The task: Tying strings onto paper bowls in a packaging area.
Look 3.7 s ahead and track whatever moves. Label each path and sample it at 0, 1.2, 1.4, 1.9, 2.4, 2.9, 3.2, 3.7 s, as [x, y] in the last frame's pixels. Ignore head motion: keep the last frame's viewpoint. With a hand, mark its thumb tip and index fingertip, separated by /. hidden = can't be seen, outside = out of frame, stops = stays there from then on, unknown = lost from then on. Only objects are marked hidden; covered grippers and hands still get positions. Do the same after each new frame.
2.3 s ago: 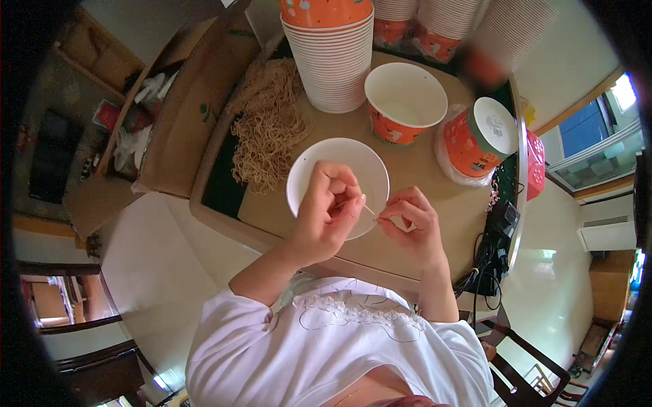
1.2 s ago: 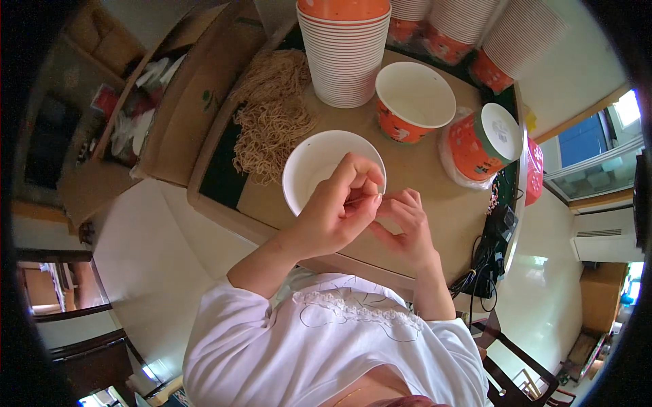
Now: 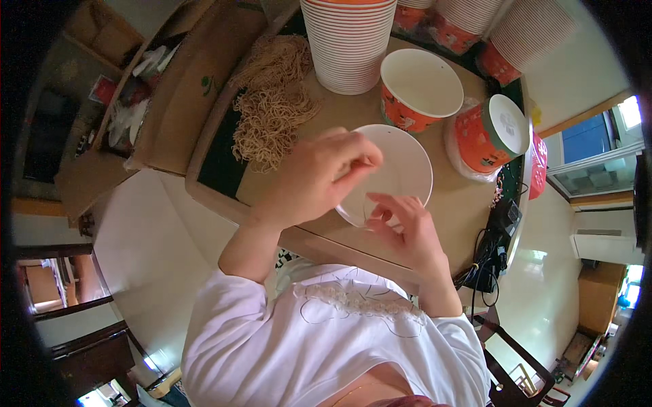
orange paper bowl with white inside: [383, 175] [386, 204] [378, 202] [354, 188] [351, 182] [351, 182] [351, 182] [338, 172]
piece of tan twine: [363, 196] [355, 179] [381, 180] [415, 195] [393, 211] [337, 204] [334, 205] [378, 194]
left hand: [368, 167]/[371, 161] [344, 251]/[353, 245] [331, 241]/[338, 237] [299, 206]/[305, 206] [388, 195]/[378, 193] [395, 196]/[390, 197] [392, 189]/[392, 179] [365, 218]/[374, 189]
right hand: [369, 227]/[371, 219] [357, 185]/[357, 180] [434, 137]/[421, 139] [508, 175]/[501, 173] [412, 206]/[407, 205] [398, 204]/[403, 202] [414, 188]/[414, 186] [386, 199]/[387, 193]

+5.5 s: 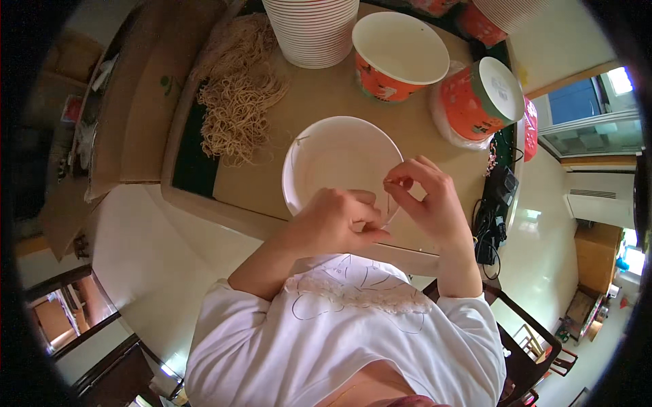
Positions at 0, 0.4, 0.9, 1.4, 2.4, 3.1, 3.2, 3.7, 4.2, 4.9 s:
orange paper bowl with white inside: [343, 173] [343, 173] [343, 173] [343, 173] [343, 173] [343, 173] [343, 173] [343, 173] [341, 187] [342, 185]
piece of tan twine: [387, 205] [382, 194] [382, 197] [375, 198] [370, 196] [366, 194] stops
left hand: [383, 225]/[373, 217] [376, 216]/[385, 208] [376, 196]/[375, 200] [370, 198]/[370, 198] [363, 188]/[367, 191] [354, 194]/[356, 191] [354, 194]/[356, 191] [350, 194]/[352, 190] [352, 195]/[353, 191] [355, 191]/[356, 189]
right hand: [391, 190]/[393, 184] [394, 195]/[392, 189] [384, 204]/[388, 197] [378, 205]/[382, 195] [378, 201]/[384, 198] [374, 202]/[379, 191] [372, 202]/[378, 192] [373, 204]/[379, 198] stops

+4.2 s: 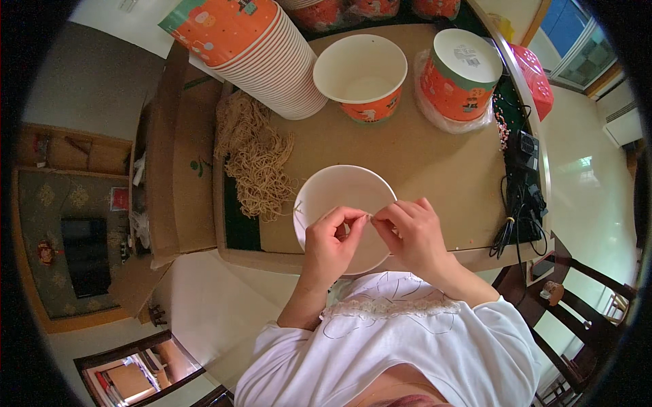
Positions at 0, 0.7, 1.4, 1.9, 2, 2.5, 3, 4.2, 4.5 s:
orange paper bowl with white inside: [345, 216] [344, 215] [344, 214] [344, 215] [343, 215] [342, 216] [343, 213] [341, 231] [342, 234]
piece of tan twine: [369, 216] [368, 217] [369, 221] [368, 221] [368, 221] [364, 219] [364, 219] [349, 192] [347, 180]
left hand: [362, 219]/[362, 215] [361, 215]/[361, 213] [360, 219]/[360, 215] [364, 226]/[363, 222] [361, 224]/[360, 222] [357, 215]/[357, 217] [357, 212]/[352, 210] [299, 180]/[302, 182] [312, 173]/[316, 179]
right hand: [379, 226]/[381, 219] [377, 224]/[379, 216] [379, 226]/[380, 219] [379, 228]/[382, 223] [378, 228]/[382, 222] [372, 227]/[377, 222] [375, 226]/[378, 223] [394, 207]/[398, 200] [385, 188]/[390, 189]

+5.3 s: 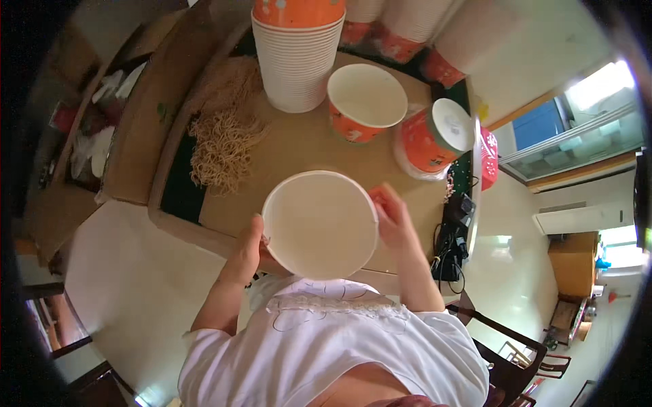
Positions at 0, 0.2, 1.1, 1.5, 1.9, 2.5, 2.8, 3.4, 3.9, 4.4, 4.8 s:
orange paper bowl with white inside: [320, 225] [382, 130] [443, 133] stops
orange paper bowl with white inside: [366, 102] [366, 102] [366, 102] [356, 126] [346, 160] [346, 160] [346, 160] [346, 160] [338, 177] [332, 175] [332, 175]
piece of tan twine: [369, 139] [385, 125] hidden hidden hidden hidden hidden hidden hidden hidden hidden
piece of tan twine: hidden hidden hidden hidden hidden [301, 207] [327, 230] [345, 224] [379, 220] [379, 210] [376, 209]
left hand: [262, 214]/[283, 208] [319, 158]/[318, 123] [409, 142]/[427, 121] [352, 161]/[357, 155] [259, 185]/[257, 181] [298, 213]/[297, 208] [318, 240]/[316, 229] [329, 228]/[326, 204] [314, 215]/[322, 211] [371, 204]/[366, 219] [371, 201]/[363, 207]
right hand: [364, 200]/[364, 204] [439, 162]/[438, 159] [471, 160]/[470, 153] [461, 150]/[455, 143] [372, 195]/[369, 184] [343, 243]/[343, 228] [319, 252]/[320, 233] [367, 232]/[370, 230] [455, 225]/[459, 226] [380, 211]/[384, 210] [376, 210]/[377, 206]

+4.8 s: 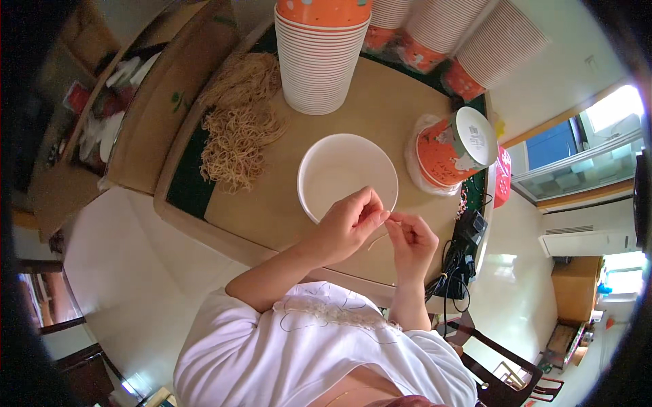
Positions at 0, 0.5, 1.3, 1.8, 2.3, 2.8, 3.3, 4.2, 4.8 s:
piece of tan twine: [389, 221] [391, 217] [393, 210] [394, 207] [390, 210] [392, 204] [422, 232] [416, 232] [377, 223]
left hand: [385, 212]/[376, 217] [390, 208]/[381, 212] [389, 208]/[384, 208] [388, 202]/[382, 206] [388, 205]/[380, 208] [376, 208]/[380, 189] [347, 211]/[358, 185] [352, 208]/[361, 192] [362, 199]/[359, 197]
right hand: [388, 221]/[390, 217] [392, 218]/[394, 214] [394, 213]/[395, 208] [394, 211]/[395, 207] [391, 211]/[390, 209] [390, 203]/[391, 203] [368, 202]/[374, 199] [365, 206]/[370, 203] [370, 217]/[376, 209]

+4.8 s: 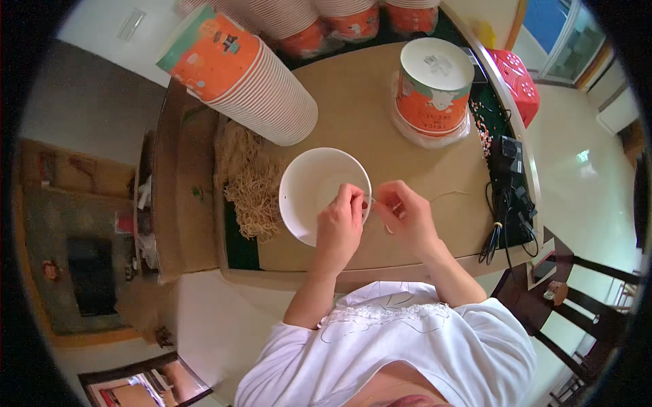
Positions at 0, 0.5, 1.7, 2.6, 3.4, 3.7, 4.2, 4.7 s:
orange paper bowl with white inside: [325, 195] [311, 195] [311, 195] [311, 195] [311, 195] [311, 195] [308, 193] [309, 202]
piece of tan twine: [385, 211] [356, 239] [365, 262] [355, 242] [353, 246] [354, 247] [349, 248] [360, 191]
left hand: [359, 197]/[356, 196] [360, 190]/[368, 193] [377, 209]/[380, 196] [362, 178]/[370, 184] [360, 186]/[365, 184] [359, 190]/[360, 187] [350, 191]/[349, 192] [348, 194]/[346, 193]
right hand: [375, 209]/[377, 199] [363, 270]/[343, 254] [383, 176]/[381, 175] [376, 189]/[368, 176] [375, 186]/[373, 183] [371, 189]/[370, 184] [367, 193]/[367, 188] [368, 193]/[369, 181]

